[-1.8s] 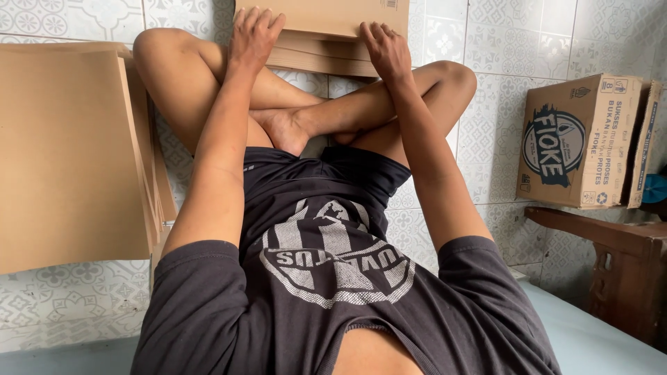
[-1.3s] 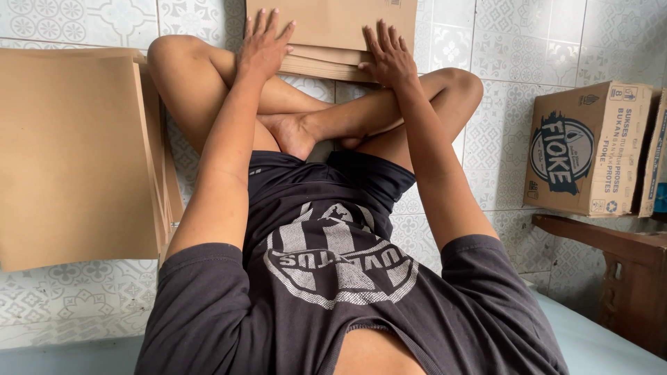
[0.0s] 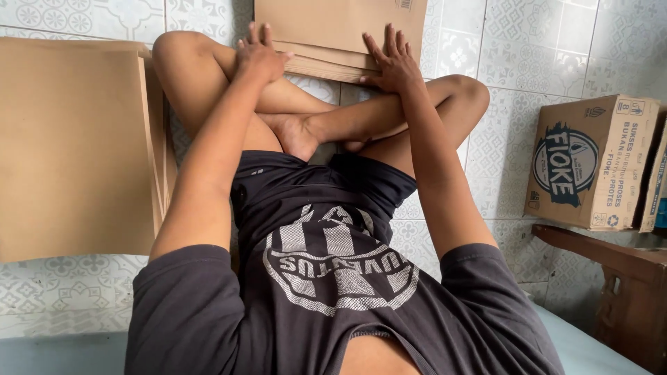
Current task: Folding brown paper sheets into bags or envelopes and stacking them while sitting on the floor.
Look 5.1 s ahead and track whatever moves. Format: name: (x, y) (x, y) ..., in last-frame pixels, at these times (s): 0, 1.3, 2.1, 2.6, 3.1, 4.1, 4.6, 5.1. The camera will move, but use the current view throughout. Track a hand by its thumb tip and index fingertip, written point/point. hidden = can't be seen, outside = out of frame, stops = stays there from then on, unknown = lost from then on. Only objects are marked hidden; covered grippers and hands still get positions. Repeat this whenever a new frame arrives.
brown paper sheet: (333, 23) (325, 19) (353, 14) (329, 12) (230, 78) (111, 186) (94, 167) (65, 134)
left hand: (288, 51)/(263, 25) (253, 34)/(243, 3) (288, 40)/(276, 5) (227, 6)/outside (143, 57)/(138, 36) (61, 186)/(38, 169) (49, 177)/(29, 153) (128, 9)/outside
right hand: (360, 81)/(365, 33) (347, 69)/(363, 33) (354, 55)/(368, 14) (386, 5)/(380, 1) (323, 33)/(320, 4) (187, 188)/(163, 148) (163, 180)/(139, 136) unknown

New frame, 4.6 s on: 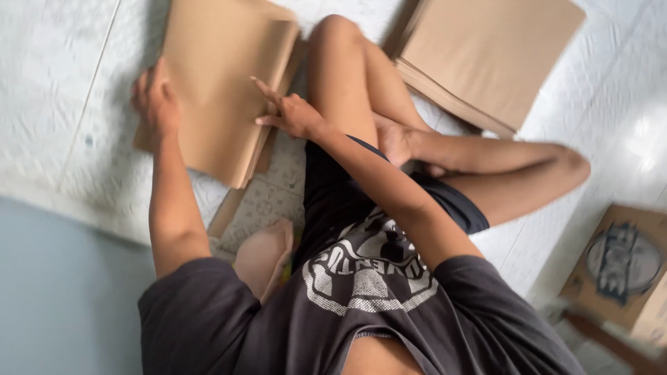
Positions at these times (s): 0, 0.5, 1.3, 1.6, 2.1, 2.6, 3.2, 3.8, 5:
brown paper sheet: (217, 89) (316, 45) stops
brown paper sheet: (490, 54) (490, 54) (470, 49) (476, 38) (492, 13) (495, 5) (493, 8) (475, 18) (476, 44)
left hand: (167, 86)/(164, 58) outside (407, 25)/(408, 10) (410, 22)/(410, 6) (408, 19)/(408, 6) (408, 21)/(411, 3) (406, 26)/(411, 16) (402, 28)/(394, 7) (401, 24)/(398, 3)

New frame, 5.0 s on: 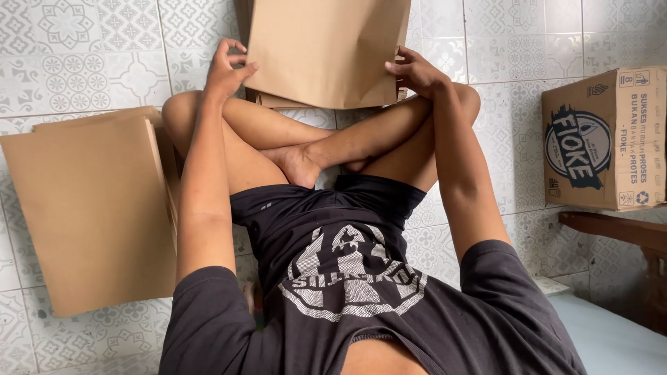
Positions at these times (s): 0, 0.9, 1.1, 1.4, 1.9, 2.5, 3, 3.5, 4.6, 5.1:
brown paper sheet: (327, 48) (322, 51) (320, 53) (322, 59) (319, 56) (326, 50) (321, 58) (318, 64) (331, 55) (327, 54)
left hand: (256, 68)/(243, 53) (259, 76)/(251, 43) (258, 79)/(252, 43) (262, 77)/(256, 49) (259, 66)/(257, 58) (263, 69)/(261, 63) (261, 68)/(260, 64) (257, 65)/(254, 61) (267, 73)/(262, 73) (255, 71)/(256, 71)
right hand: (387, 67)/(385, 49) (387, 59)/(411, 15) (385, 70)/(386, 31) (378, 75)/(377, 39) (376, 64)/(378, 46) (282, 74)/(282, 58) (350, 79)/(352, 72) (396, 82)/(391, 80) (365, 63)/(367, 65) (378, 65)/(379, 62)

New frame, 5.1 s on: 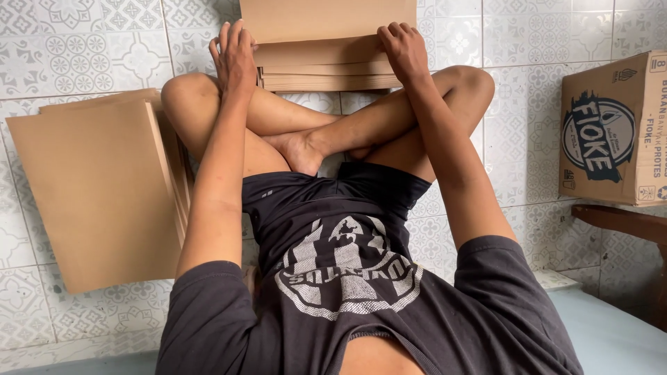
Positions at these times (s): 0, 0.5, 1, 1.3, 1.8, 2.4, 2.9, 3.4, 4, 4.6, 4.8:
brown paper sheet: (327, 25) (320, 8) outside outside outside outside outside outside outside outside outside
left hand: (249, 44)/(251, 44) (261, 45)/(266, 34) (266, 42)/(273, 23) (274, 59)/(290, 37) (290, 51)/(291, 24) (312, 66)/(305, 33) (237, 31)/(239, 13) (238, 1)/outside (257, 20)/(251, 8) (258, 10)/outside (252, 2)/outside
right hand: (383, 38)/(384, 35) (376, 31)/(372, 26) (363, 31)/(353, 12) (362, 41)/(350, 17) (339, 57)/(334, 27) (340, 53)/(338, 22) (321, 43)/(329, 2) outside outside outside outside

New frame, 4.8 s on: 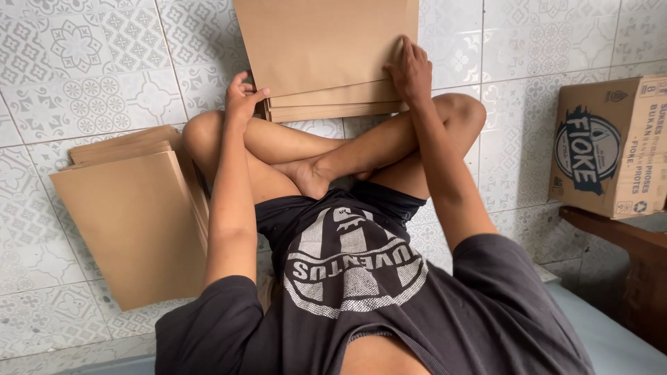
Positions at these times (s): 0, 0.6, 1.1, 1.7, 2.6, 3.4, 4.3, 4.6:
brown paper sheet: (323, 42) (328, 43) (329, 92) (331, 67) (332, 72) (329, 61) (329, 57) (332, 56)
left hand: (266, 94)/(248, 74) (253, 92)/(248, 91) (222, 60)/(242, 52) (278, 51)/(275, 33) (307, 129)/(306, 100) (309, 95)/(310, 82) (306, 87)/(306, 90) (307, 85)/(309, 88)
right hand: (387, 67)/(405, 36) (394, 65)/(403, 55) (413, 52)/(398, 43) (397, 43)/(396, 31) (366, 125)/(367, 89) (357, 95)/(352, 72) (341, 88)/(344, 87) (399, 82)/(399, 83)

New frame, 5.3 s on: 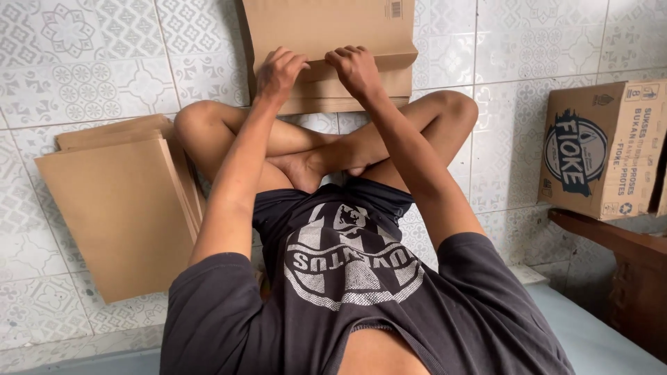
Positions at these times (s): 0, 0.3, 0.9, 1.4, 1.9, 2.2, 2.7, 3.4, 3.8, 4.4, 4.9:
brown paper sheet: (329, 31) (274, 37) (351, 29) (334, 29) (336, 25) (333, 32) (332, 39) (330, 42) (330, 36) (329, 37) (331, 29)
left hand: (300, 64)/(302, 63) (245, 66)/(247, 65) (265, 50)/(267, 55) (296, 51)/(303, 51) (292, 51)/(295, 53) (296, 61)/(299, 56) (306, 75)/(305, 52) (310, 77)/(305, 48) (362, 88)/(353, 63) (268, 67)/(268, 63) (270, 76)/(255, 56)
right hand: (329, 63)/(330, 60) (331, 54)/(335, 50) (346, 55)/(345, 54) (340, 59)/(345, 58) (376, 55)/(381, 55) (375, 60)/(370, 46) (351, 88)/(362, 51) (347, 92)/(360, 53) (356, 90)/(360, 51) (344, 91)/(359, 50) (300, 72)/(315, 37)

